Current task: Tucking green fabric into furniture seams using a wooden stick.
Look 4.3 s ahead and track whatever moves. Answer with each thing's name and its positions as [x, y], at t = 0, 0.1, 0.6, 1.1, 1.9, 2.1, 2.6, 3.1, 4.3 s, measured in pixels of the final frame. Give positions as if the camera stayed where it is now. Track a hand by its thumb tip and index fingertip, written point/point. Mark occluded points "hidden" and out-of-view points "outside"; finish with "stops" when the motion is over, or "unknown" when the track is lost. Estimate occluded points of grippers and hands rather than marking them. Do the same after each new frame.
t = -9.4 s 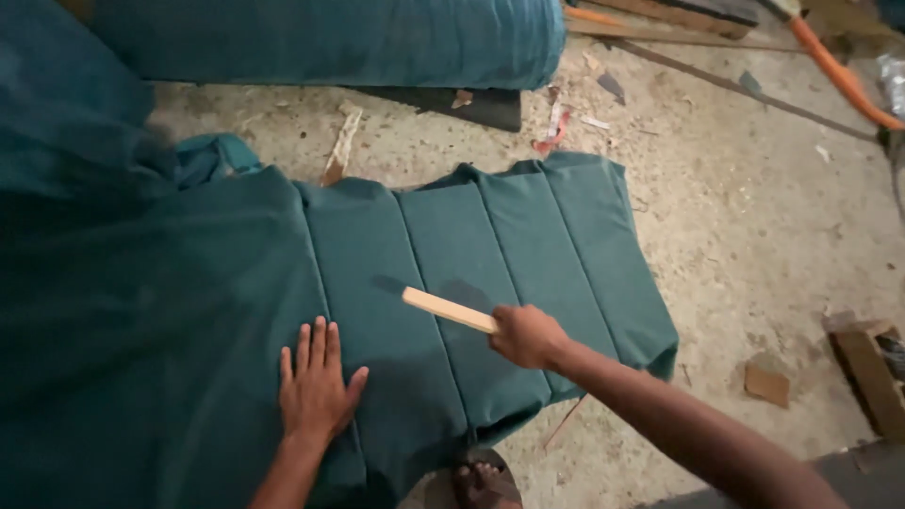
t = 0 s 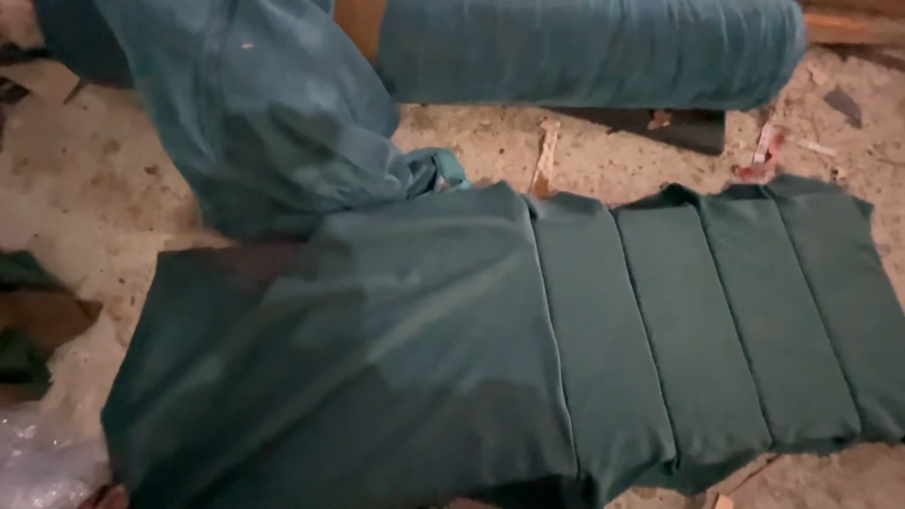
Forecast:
wooden stick: hidden hidden outside [719, 394] [645, 338] [632, 356] [648, 367] [646, 394] [666, 434]
left hand: [70, 352]/[8, 342] [80, 352]/[22, 340] [405, 378]/[393, 329] [500, 410]/[509, 353] [447, 307]/[423, 268] [449, 321]/[424, 280] [450, 316]/[425, 273] stops
right hand: [688, 475]/[690, 477] [691, 473]/[693, 474] outside [761, 391]/[729, 370] [684, 350]/[695, 359] [617, 351]/[628, 368] [646, 354]/[650, 365] [640, 383]/[650, 398] [641, 420]/[648, 437]

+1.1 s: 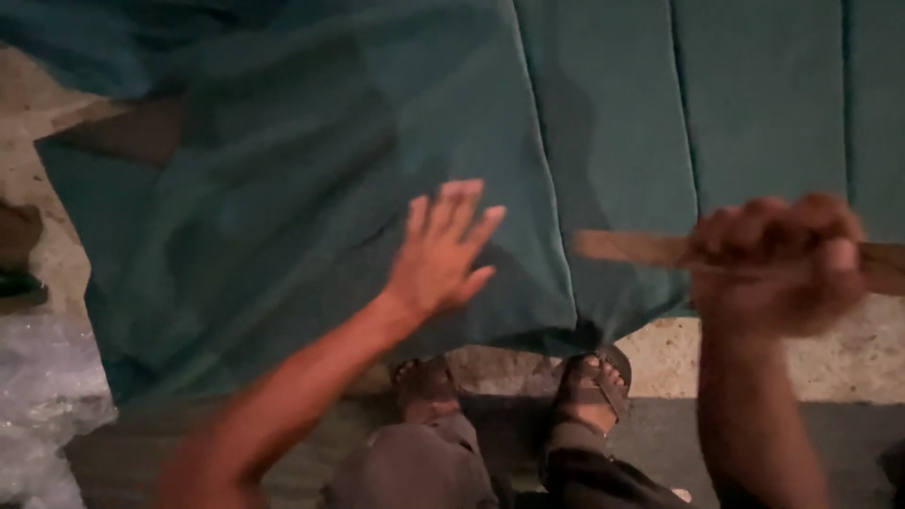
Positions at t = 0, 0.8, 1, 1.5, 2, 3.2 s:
wooden stick: [771, 259] [678, 197] [654, 230] [676, 233] [666, 270] [684, 315]
left hand: [487, 272]/[495, 208] [416, 153]/[374, 101] [420, 171]/[378, 118] [421, 163]/[378, 108] [422, 155]/[381, 104] [423, 155]/[387, 109]
right hand: [838, 256]/[796, 227] [740, 219]/[753, 226] [630, 226]/[645, 242] [676, 216]/[678, 228] [659, 259]/[670, 273] [652, 299]/[659, 313]

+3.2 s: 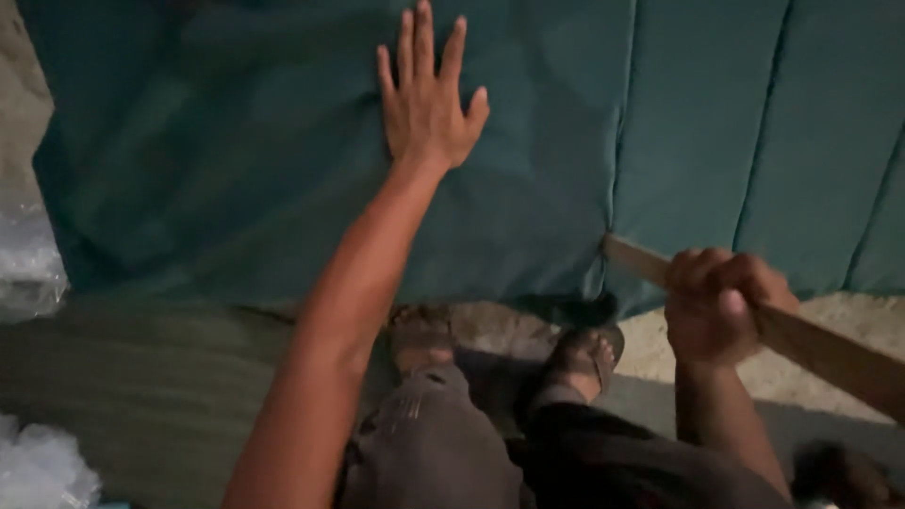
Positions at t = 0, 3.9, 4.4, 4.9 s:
wooden stick: [756, 318] hidden hidden [788, 203]
left hand: [483, 84]/[462, 16] [508, 89]/[484, 35] [520, 92]/[502, 30] [511, 90]/[495, 31]

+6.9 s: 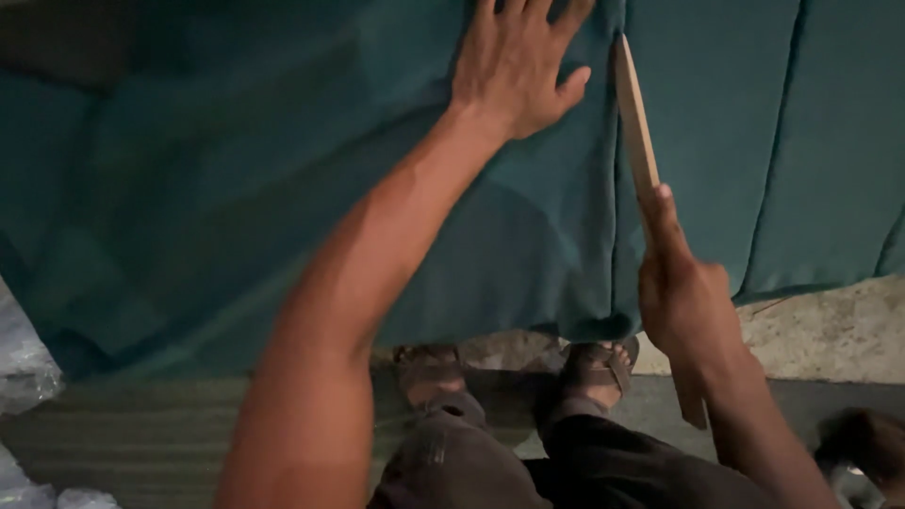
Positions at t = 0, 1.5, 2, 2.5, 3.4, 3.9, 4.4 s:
wooden stick: [660, 233] [693, 343] [639, 208] [603, 231] outside outside [482, 1]
left hand: [586, 63]/outside [583, 67]/outside [589, 72]/outside [628, 218]/[695, 192] outside outside outside
right hand: [652, 264]/[671, 187] [675, 381]/[710, 342] [638, 265]/[666, 191] [649, 256]/[612, 222] [671, 117]/[726, 70] [672, 125]/[719, 73] [676, 125]/[719, 82]

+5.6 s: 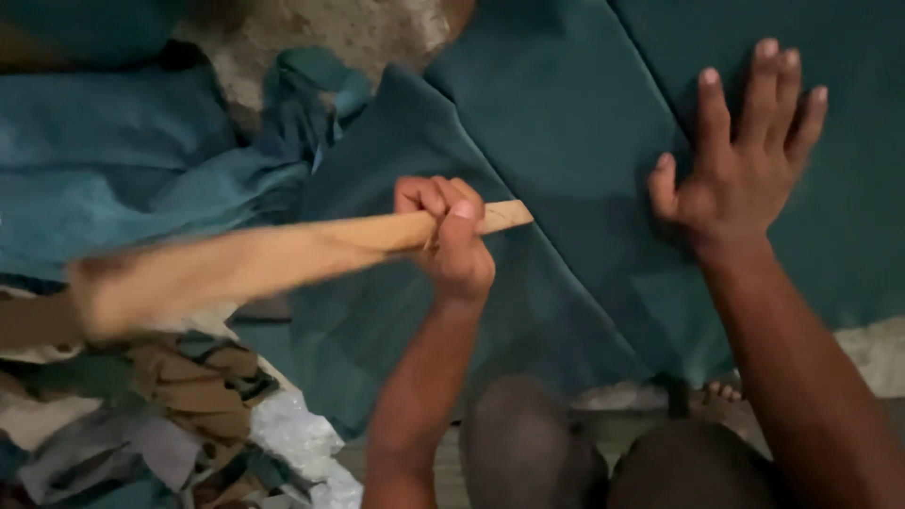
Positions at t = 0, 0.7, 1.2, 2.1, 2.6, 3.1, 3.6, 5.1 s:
wooden stick: [332, 247] [275, 48] [289, 212] [178, 94] [259, 215] [453, 137] [469, 188] [373, 357]
left hand: [462, 207]/[435, 217] [326, 13]/[315, 36] [389, 174]/[364, 199] [186, 63]/[166, 41] [339, 178]/[357, 184] [341, 94]/[350, 106] [489, 164]/[497, 181] [388, 367]/[367, 355]
right hand: [665, 155]/[707, 75] [659, 154]/[691, 79] [643, 167]/[668, 92] unknown

